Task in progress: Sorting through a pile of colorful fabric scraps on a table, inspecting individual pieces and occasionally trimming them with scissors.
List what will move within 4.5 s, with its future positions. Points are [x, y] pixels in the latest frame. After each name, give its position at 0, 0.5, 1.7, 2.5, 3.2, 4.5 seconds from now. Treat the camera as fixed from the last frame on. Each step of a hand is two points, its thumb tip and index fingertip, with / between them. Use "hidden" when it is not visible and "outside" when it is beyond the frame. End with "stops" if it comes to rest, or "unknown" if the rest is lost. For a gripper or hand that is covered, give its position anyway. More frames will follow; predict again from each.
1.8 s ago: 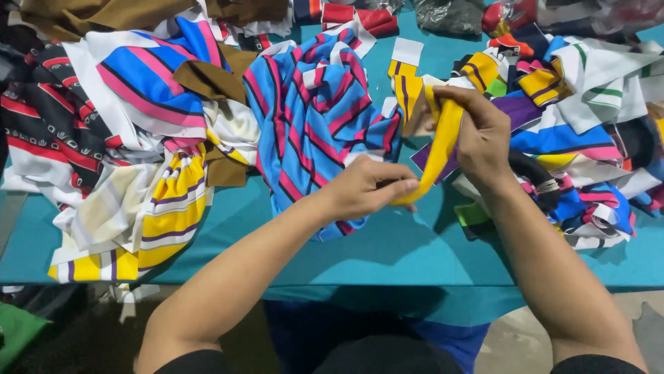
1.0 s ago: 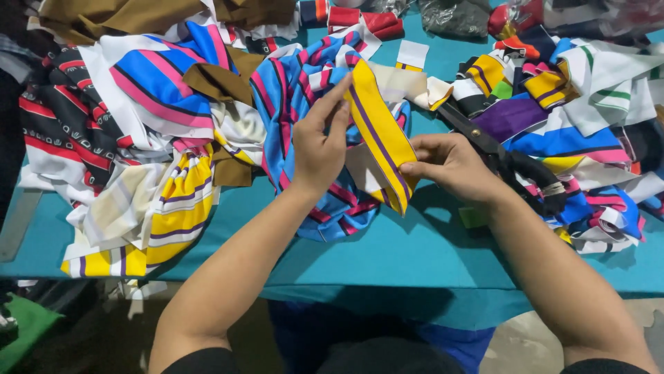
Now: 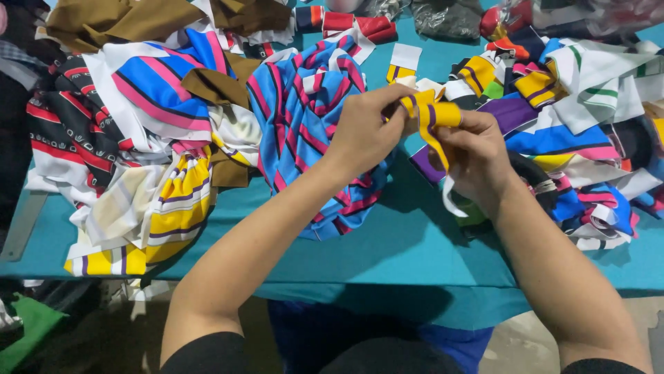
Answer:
yellow fabric strip with purple stripes and white ends: [432, 116] [443, 110] [395, 163] [397, 165] [369, 147] [392, 166]
left hand: [406, 105]/[419, 95] [442, 109]/[454, 82] [371, 172]/[385, 156] [365, 175]/[369, 163] [328, 126]/[324, 123] [401, 163]/[390, 158]
right hand: [438, 127]/[429, 116] [421, 136]/[410, 130] [392, 169]/[386, 172] [395, 162]/[388, 167] [410, 161]/[403, 164] [403, 156]/[403, 167]

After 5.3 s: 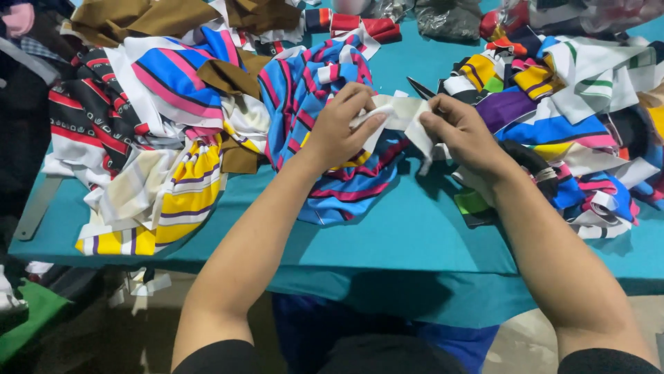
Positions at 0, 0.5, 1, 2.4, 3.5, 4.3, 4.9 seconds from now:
yellow fabric strip with purple stripes and white ends: [399, 116] [403, 136] [400, 119] [397, 127] [403, 132] [393, 134] [406, 121]
left hand: [384, 113]/[372, 114] [406, 142]/[400, 135] [404, 133]/[413, 127] [383, 131]/[379, 139] [393, 140]/[410, 126] [404, 137]/[403, 114] [359, 135]/[347, 141]
right hand: [419, 116]/[414, 120] [410, 125]/[403, 125] [426, 107]/[420, 114] [425, 118]/[430, 99] [416, 113]/[422, 107] [401, 133]/[400, 129] [498, 84]/[498, 82]

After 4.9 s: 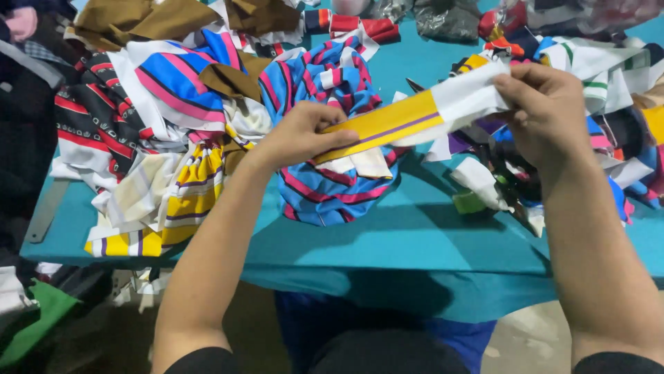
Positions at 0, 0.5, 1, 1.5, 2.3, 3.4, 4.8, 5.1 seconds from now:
yellow fabric strip with purple stripes and white ends: [405, 119] [420, 204] [426, 205] [432, 166] [421, 158] [456, 164] [394, 175] [388, 174]
left hand: [358, 135]/[347, 140] [280, 154]/[278, 163] [354, 207]/[358, 192] [300, 132]/[303, 136] [294, 149]/[282, 145] [390, 222]/[399, 184] [346, 169]/[348, 162] [327, 167]/[325, 159]
right hand: [496, 82]/[496, 79] [538, 140]/[542, 140] [530, 173]/[525, 163] [564, 154]/[565, 152] [573, 147]/[579, 142] [595, 121]/[602, 112] [449, 166]/[421, 122] [445, 165]/[441, 151]

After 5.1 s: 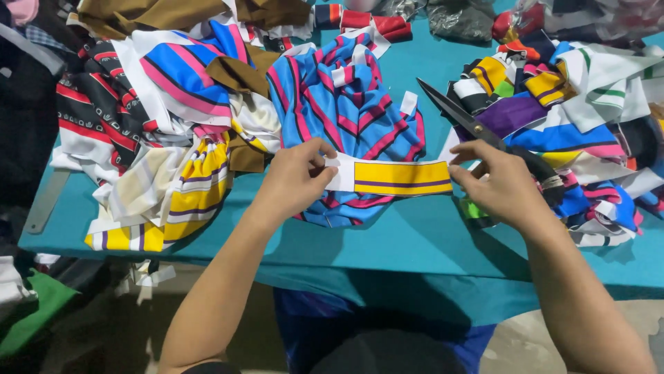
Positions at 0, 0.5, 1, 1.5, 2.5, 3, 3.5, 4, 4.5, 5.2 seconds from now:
yellow fabric strip with purple stripes and white ends: [396, 178] [390, 177] [426, 174] [431, 172] [432, 162] [433, 160] [393, 186] [403, 196] [417, 168] [413, 164]
blue fabric with pink and black stripes: [342, 125] [342, 125] [342, 125] [342, 125] [342, 125] [342, 125] [342, 125] [342, 125] [342, 125] [320, 107]
left hand: [336, 169]/[333, 160] [325, 170]/[326, 152] [421, 178]/[425, 159] [422, 181]/[413, 179] [411, 186]/[410, 182] [409, 184]/[409, 177] [398, 168]/[402, 180] [410, 186]/[410, 176] [399, 178]/[408, 166] [382, 174]/[405, 142]
right hand: [454, 170]/[451, 156] [439, 170]/[437, 161] [445, 165]/[442, 153] [472, 152]/[462, 147] [469, 121]/[462, 123] [469, 116]/[464, 119] [396, 185]/[390, 177] [424, 179]/[410, 140] [437, 170]/[422, 160] [427, 166]/[417, 174]

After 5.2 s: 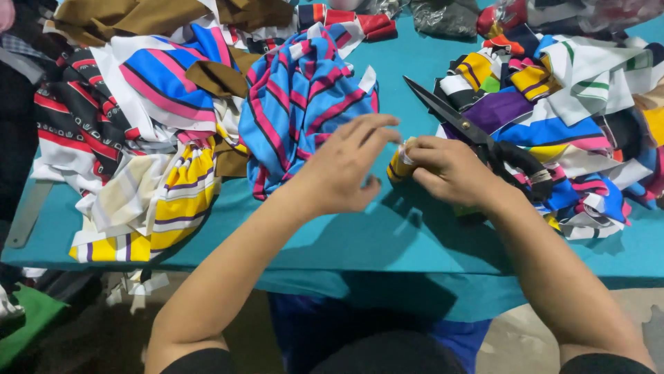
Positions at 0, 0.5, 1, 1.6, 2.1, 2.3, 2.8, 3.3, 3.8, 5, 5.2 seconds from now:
yellow fabric strip with purple stripes and white ends: [402, 163] [388, 161] [390, 161] [388, 152] [393, 158] [392, 162] [386, 168] [385, 172] [392, 158] stops
left hand: [370, 174]/[391, 141] [389, 182]/[405, 131] [375, 164]/[385, 157] [372, 157]/[380, 142] [377, 140]/[380, 118] [380, 142]/[384, 127] [383, 143]/[389, 132] [387, 143]/[388, 124] [398, 144]/[390, 131] [383, 142]/[385, 131] [384, 144]/[386, 133]
right hand: [415, 165]/[406, 173] [397, 171]/[395, 171] [403, 162]/[400, 164] [405, 160]/[402, 158] [394, 176]/[401, 177] [385, 172]/[389, 157] [389, 160]/[378, 149] [393, 153]/[379, 145] [406, 141]/[390, 132] [402, 140]/[385, 138] [404, 141]/[386, 137]

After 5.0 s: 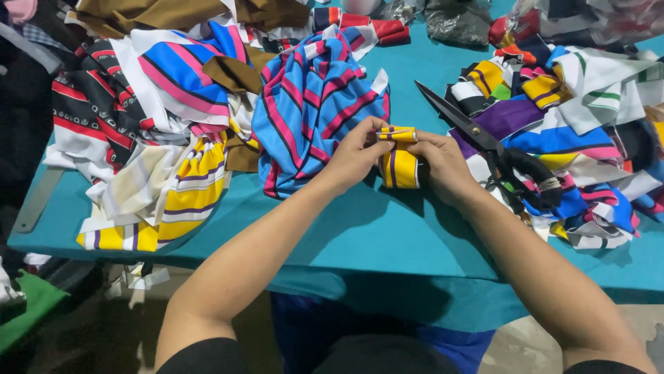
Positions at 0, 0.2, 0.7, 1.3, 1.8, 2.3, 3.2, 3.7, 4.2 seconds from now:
left hand: [392, 144]/[395, 134] [393, 146]/[395, 135] [383, 142]/[389, 133] [394, 151]/[393, 129] [402, 156]/[399, 142] [393, 150]/[393, 139] [398, 153]/[399, 140] [386, 148]/[389, 135] [393, 146]/[394, 132]
right hand: [411, 143]/[394, 140] [413, 143]/[395, 140] [417, 144]/[397, 136] [422, 139]/[405, 114] [405, 151]/[396, 124] [406, 151]/[395, 129] [408, 148]/[392, 136] [413, 158]/[402, 138] [406, 162]/[395, 139]

